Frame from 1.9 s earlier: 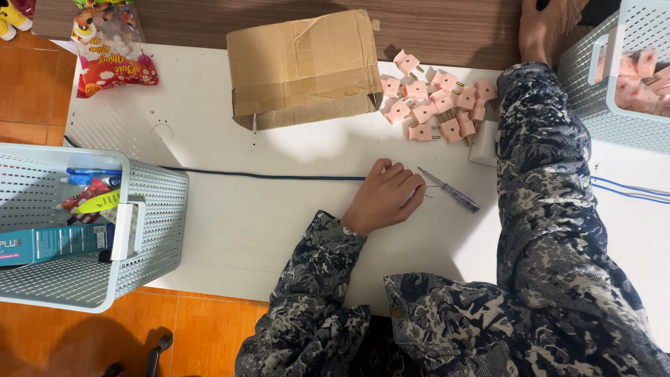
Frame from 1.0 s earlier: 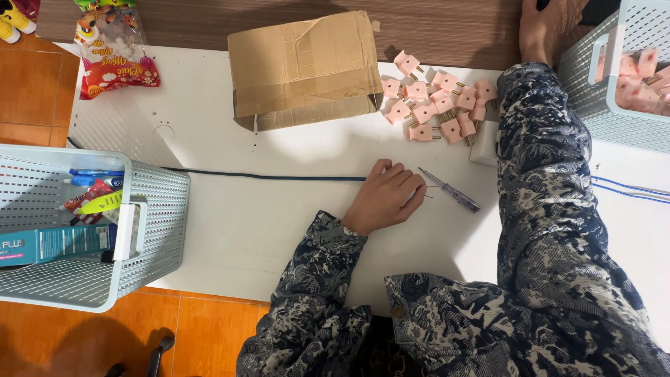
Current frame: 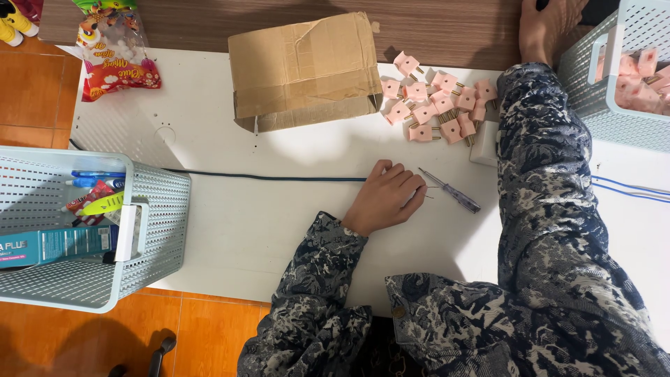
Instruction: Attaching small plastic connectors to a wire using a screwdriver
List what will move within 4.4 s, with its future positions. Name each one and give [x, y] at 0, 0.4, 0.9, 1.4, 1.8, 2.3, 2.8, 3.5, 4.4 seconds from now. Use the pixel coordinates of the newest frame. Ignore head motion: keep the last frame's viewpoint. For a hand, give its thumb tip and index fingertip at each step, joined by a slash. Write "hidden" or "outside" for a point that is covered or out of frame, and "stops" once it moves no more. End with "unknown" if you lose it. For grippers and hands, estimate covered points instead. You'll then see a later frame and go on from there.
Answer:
blue electrical cable: [293, 179] [293, 179] [293, 179] [295, 182] [315, 192] [319, 192] [287, 165] [303, 158] [303, 158]
clear-handled tester screwdriver: [452, 192] [452, 192] [452, 192] [452, 192] [461, 182] [464, 184] [460, 176] [541, 160] [504, 168]
pink plug body with brass pins: [422, 134] [422, 134] [422, 134] [422, 134] [422, 134] [422, 134] [422, 134] [439, 140] [441, 181]
left hand: [423, 185]/[415, 188] [424, 186]/[415, 189] [426, 185]/[418, 185] [417, 173]/[414, 173] [437, 186]/[431, 186] [441, 189]/[432, 191] [394, 151]/[390, 154] [435, 161]/[442, 138] [438, 192]/[453, 175]

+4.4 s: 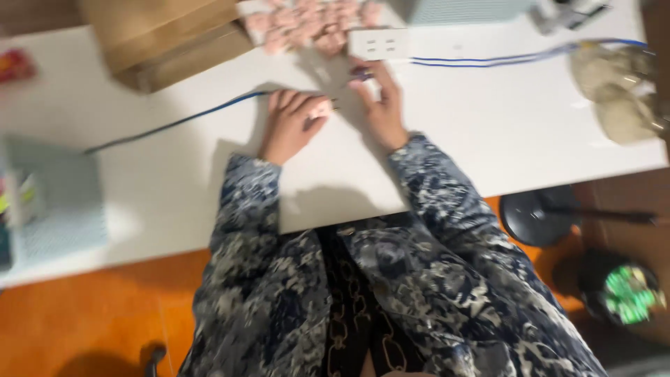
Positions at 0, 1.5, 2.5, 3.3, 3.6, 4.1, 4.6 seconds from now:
clear-handled tester screwdriver: [359, 75] [349, 83] [359, 74] [349, 93] [346, 95] [350, 91] [347, 95]
left hand: [326, 118]/[329, 97] [331, 121]/[326, 105] [325, 119]/[330, 110] [319, 123]/[309, 87] [311, 105]/[315, 91] [322, 112]/[323, 93] [329, 122]/[323, 107]
right hand: [352, 80]/[353, 64] [348, 86]/[352, 50] [355, 85]/[359, 54] [342, 97]/[352, 84] [343, 93]/[351, 84] [344, 93]/[351, 80] [351, 98]/[347, 75]

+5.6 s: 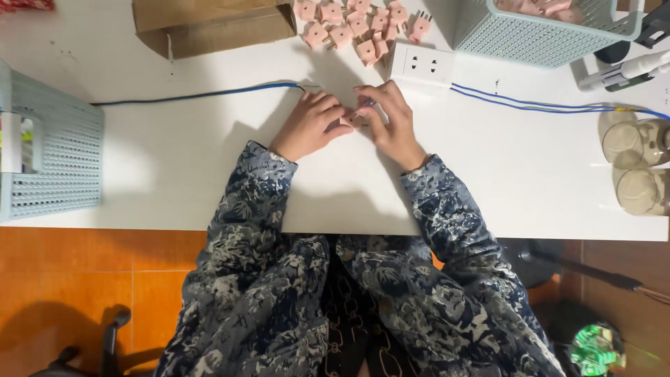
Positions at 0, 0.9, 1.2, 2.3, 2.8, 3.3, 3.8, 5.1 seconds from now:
clear-handled tester screwdriver: [363, 105] [367, 106] [368, 104] [368, 102] [366, 106] [367, 106] [371, 99] [376, 127]
pink plug body with brass pins: [353, 119] [353, 119] [352, 119] [353, 121] [350, 122] [350, 122] [352, 121] [328, 88]
left hand: [353, 131]/[343, 118] [350, 134]/[344, 117] [351, 132]/[344, 118] [351, 134]/[345, 120] [351, 134]/[345, 121] [351, 134]/[345, 119] [352, 134]/[342, 122] [321, 77]/[311, 52]
right hand: [360, 108]/[357, 89] [366, 109]/[362, 89] [365, 107]/[364, 84] [368, 106]/[367, 82] [360, 111]/[363, 89] [360, 110]/[363, 89] [367, 107]/[372, 80] [354, 124]/[351, 120]

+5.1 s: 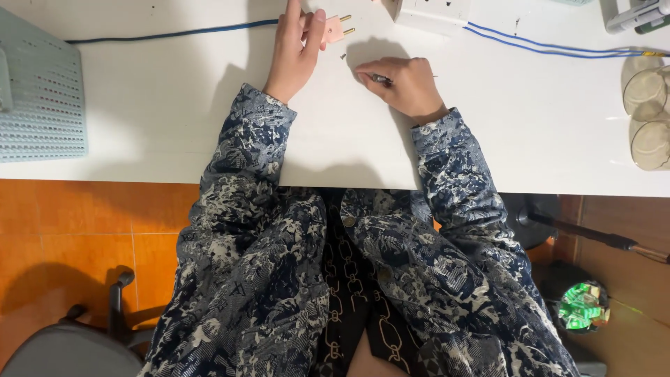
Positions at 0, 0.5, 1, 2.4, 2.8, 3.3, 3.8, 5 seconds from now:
clear-handled tester screwdriver: [385, 80] [385, 79] [381, 80] [407, 72] [425, 64] [408, 52] [406, 44] [394, 43]
pink plug body with brass pins: [331, 29] [328, 20] [332, 27] [356, 72] stops
pink plug cover: hidden hidden hidden [360, 68] [384, 49] [381, 49] [387, 49] [387, 49]
left hand: [322, 16]/outside [315, 9]/outside [321, 12]/outside [357, 92]/[359, 49] [361, 86]/[360, 64] [363, 79]/[362, 66] [362, 80]/[361, 69] [362, 73]/[355, 66]
right hand: [360, 76]/[357, 71] [362, 77]/[356, 69] [351, 68]/[345, 60] [363, 85]/[368, 59] [387, 61]/[393, 38] [385, 51]/[386, 16] [389, 50]/[392, 30] [403, 41]/[395, 18]

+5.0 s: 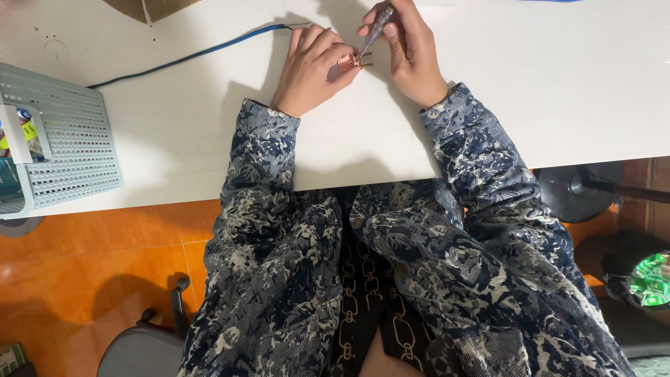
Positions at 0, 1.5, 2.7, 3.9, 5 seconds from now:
blue electrical cable: [201, 52] [201, 52] [182, 69] [200, 72] [204, 73]
clear-handled tester screwdriver: [376, 29] [398, 14] [390, 1] [398, 12] [398, 12]
left hand: [357, 64]/[348, 59] [354, 56]/[349, 41] [290, 35]/[280, 34] [334, 46]/[330, 52] [335, 48]/[330, 55]
right hand: [387, 25]/[375, 2] [395, 14]/outside [406, 4]/outside [349, 53]/[349, 55] [352, 58]/[354, 52]

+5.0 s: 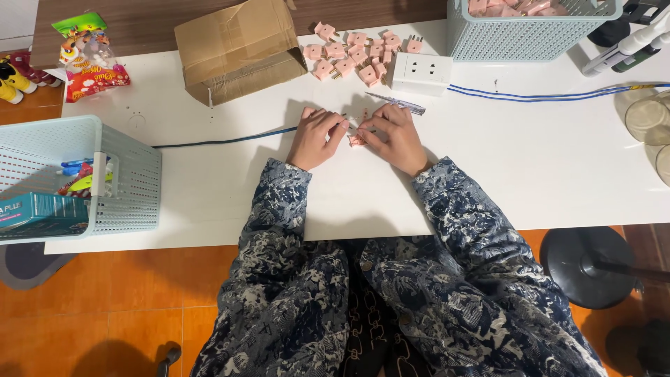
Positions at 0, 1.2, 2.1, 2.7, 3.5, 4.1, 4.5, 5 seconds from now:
left hand: [348, 124]/[344, 130] [355, 141]/[355, 134] stops

